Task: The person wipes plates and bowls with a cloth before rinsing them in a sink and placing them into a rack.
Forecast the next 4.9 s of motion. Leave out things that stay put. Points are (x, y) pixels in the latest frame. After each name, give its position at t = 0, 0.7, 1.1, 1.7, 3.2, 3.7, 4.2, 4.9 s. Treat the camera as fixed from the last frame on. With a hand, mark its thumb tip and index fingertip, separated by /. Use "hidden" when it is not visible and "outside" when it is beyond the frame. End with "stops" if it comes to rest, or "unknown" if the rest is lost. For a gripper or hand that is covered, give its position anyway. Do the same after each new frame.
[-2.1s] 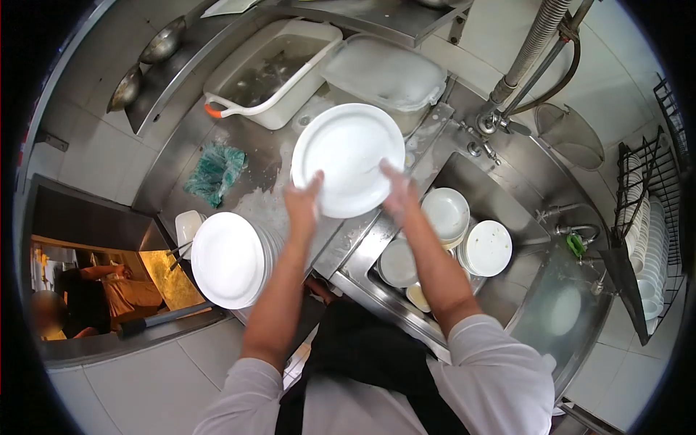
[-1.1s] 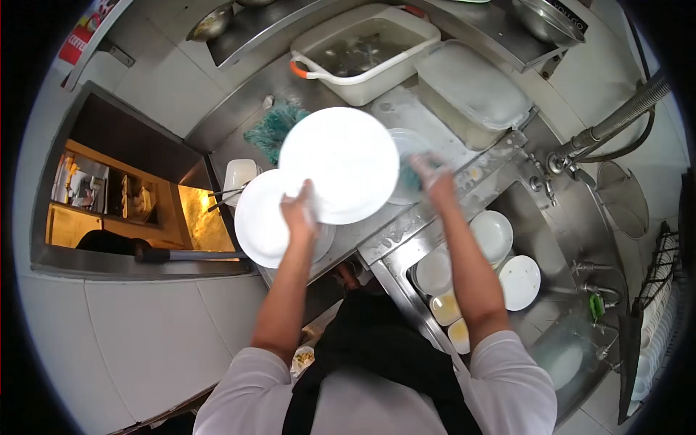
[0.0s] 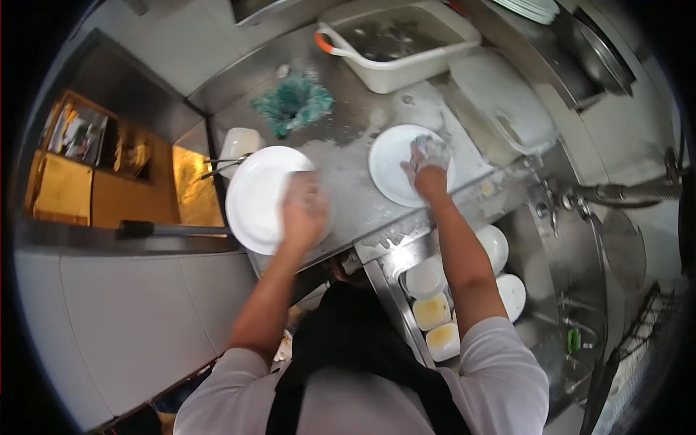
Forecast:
blue-green scouring cloth: (430, 153) (425, 169) stops
left hand: (324, 190)/(318, 173) (420, 245)/(415, 208) (418, 245)/(420, 210) (417, 253)/(418, 220) (493, 314)/(495, 305) (532, 313)/(528, 318) (532, 302)/(532, 308) (507, 332)/(502, 336)
right hand: (407, 162)/(418, 143) (441, 204)/(462, 182) (489, 331)/(507, 322) (506, 366)/(526, 365) (533, 378)/(532, 370) (529, 384)/(530, 378) (551, 355)/(551, 346) (527, 368)/(526, 365)

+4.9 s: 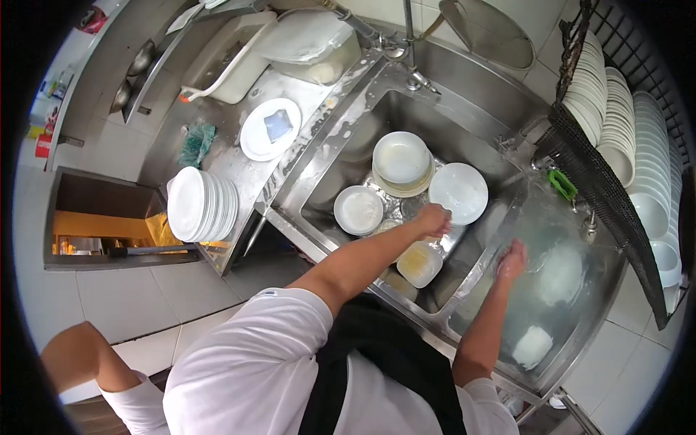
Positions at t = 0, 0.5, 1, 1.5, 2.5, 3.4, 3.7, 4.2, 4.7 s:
round white plate: (271, 128) (271, 128) (268, 130) (269, 129) (284, 125) (244, 95) (238, 126) (223, 108) (184, 200)
blue-green scouring cloth: (277, 125) (277, 125) (276, 125) (284, 111) (285, 132) (275, 98) (271, 83) (274, 137) (334, 41)
left hand: (450, 211)/(447, 218) (319, 168)/(322, 169) (250, 149)/(238, 147) (245, 147)/(243, 149) (255, 134)/(260, 142) (216, 117)/(220, 117) (208, 121)/(207, 118) (194, 128)/(200, 130) (159, 210)/(161, 208)
right hand: (515, 242)/(511, 239) (410, 198)/(412, 191) (262, 145)/(260, 129) (255, 118)/(253, 105) (264, 147)/(259, 132) (250, 101)/(259, 99) (234, 107)/(237, 98) (233, 106)/(246, 105) (312, 49)/(315, 45)

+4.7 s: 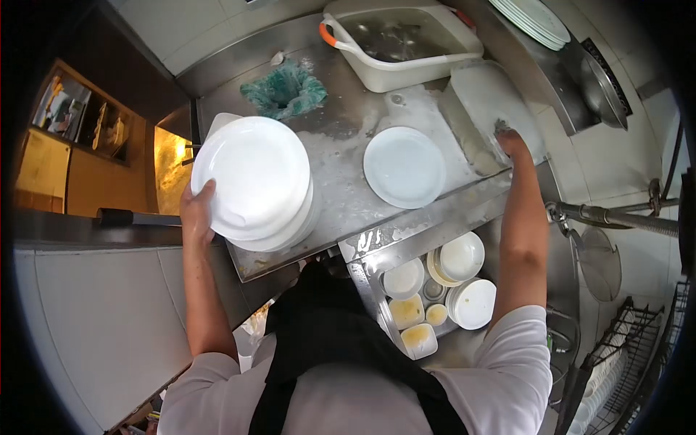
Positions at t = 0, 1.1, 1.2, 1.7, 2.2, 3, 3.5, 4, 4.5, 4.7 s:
round white plate: (251, 177) (259, 191) (259, 191) (259, 191) (259, 191) (259, 191) (259, 191) (259, 191) hidden hidden
round white plate: (405, 166) (400, 169) (400, 170) (401, 171) (404, 171) (422, 155) (426, 161) (388, 130) (249, 185) (257, 192)
blue-green scouring cloth: (502, 129) (437, 168) (425, 152) (439, 157) (434, 189) (457, 165) (474, 148) (447, 173) (508, 117) (508, 117)
left hand: (213, 180)/(212, 171) (372, 162)/(363, 157) (374, 161)/(364, 157) (374, 153)/(371, 158) (382, 161)/(377, 163) (397, 159)/(393, 153) (430, 135)/(428, 124) (349, 129)/(348, 131) (211, 185)/(208, 176) (218, 193)/(215, 194)
right hand: (496, 132)/(497, 127) (418, 172)/(422, 154) (408, 160)/(412, 141) (420, 166)/(425, 144) (418, 201)/(424, 178) (438, 177)/(431, 170) (450, 155)/(448, 147) (467, 159)/(461, 159) (423, 151)/(416, 145) (309, 169)/(320, 156)

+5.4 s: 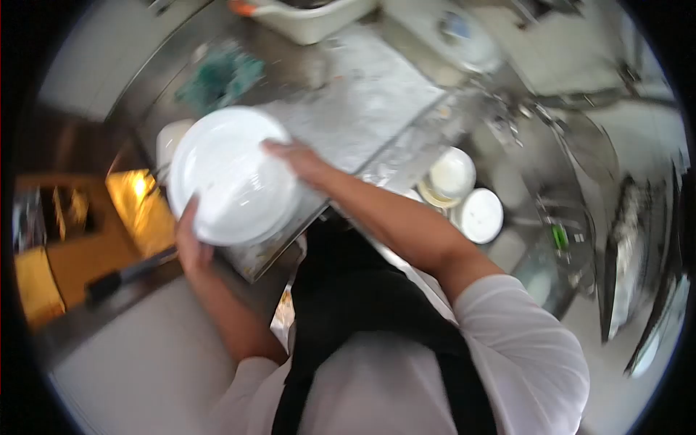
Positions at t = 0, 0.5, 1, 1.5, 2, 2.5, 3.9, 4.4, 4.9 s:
round white plate: (232, 175) (334, 177) (520, 268) (534, 298) (542, 299) stops
stack of round white plates: hidden hidden (268, 197) (268, 197) (268, 197) (268, 197) (242, 181) (399, 218) (520, 282)
left hand: (193, 200)/(198, 193) (233, 184)/(237, 168) (508, 251)/(505, 226) (514, 277)/(517, 249) (475, 238)/(474, 211) (444, 228)/(439, 205) (215, 210)/(206, 197) (351, 231)/(343, 197) (532, 290)/(532, 265)
right hand: (263, 143)/(263, 145) (381, 175)/(361, 142) (496, 269)/(488, 259) (523, 309)/(518, 304) (526, 303)/(524, 297) (528, 287)/(527, 283) (276, 158)/(283, 151) (446, 235)/(430, 205) (518, 304)/(514, 294)

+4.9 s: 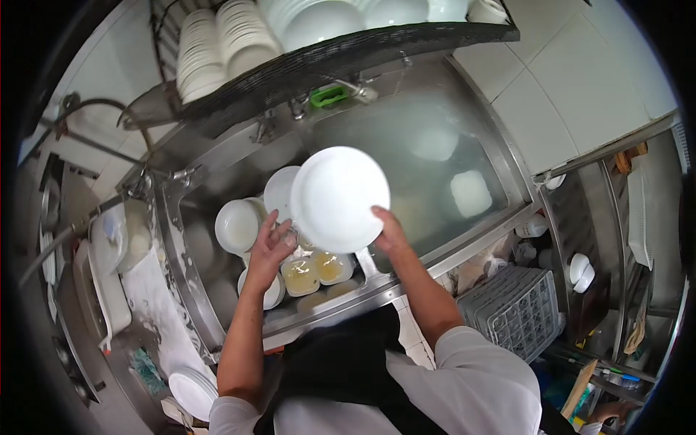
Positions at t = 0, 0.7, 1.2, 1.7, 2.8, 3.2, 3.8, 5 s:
stack of round white plates: (340, 199) (424, 124) (432, 122) (432, 122) (432, 122) (432, 122) hidden hidden
stack of round white plates: (195, 393) (195, 393) (195, 393) (194, 395) (196, 324) (341, 200) (434, 133) (430, 126)
left hand: (288, 241)/(274, 217) (253, 271)/(239, 257) (215, 322)/(205, 317) (197, 407)/(199, 418) (180, 347)/(184, 333) (284, 216)/(280, 200) (290, 243)/(277, 231) (245, 305)/(240, 301)
right hand: (372, 208)/(363, 204) (441, 143)/(438, 144) (418, 162)/(422, 160) (210, 294)/(207, 291) (210, 321)/(204, 301) (374, 212)/(366, 206) (450, 149)/(446, 155) (457, 179)/(451, 176)

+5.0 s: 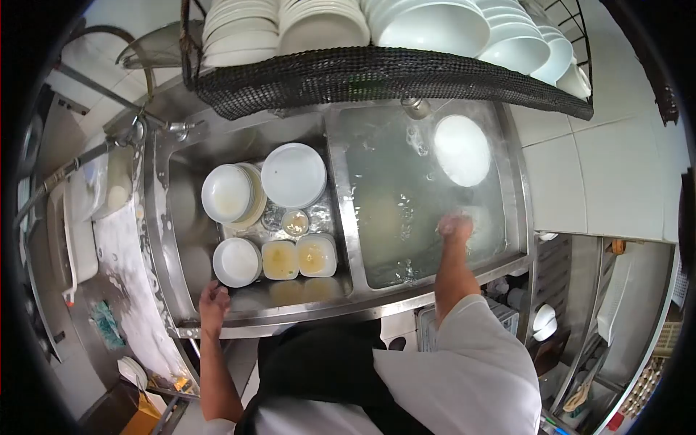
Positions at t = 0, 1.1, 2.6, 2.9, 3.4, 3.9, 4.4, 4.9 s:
rectangular white plate: (156, 405) (156, 405) (142, 387) (100, 366) hidden hidden hidden hidden
left hand: (222, 289)/(217, 282) (198, 266)/(197, 260) (153, 376)/(152, 371) (119, 357)/(119, 350) unknown
right hand: (465, 209)/(459, 203) (196, 267)/(197, 265) (279, 267)/(283, 264) (301, 264)/(303, 263) (301, 286)/(305, 281) (294, 297)/(302, 289) (293, 291)/(302, 289) (269, 297)/(276, 293)

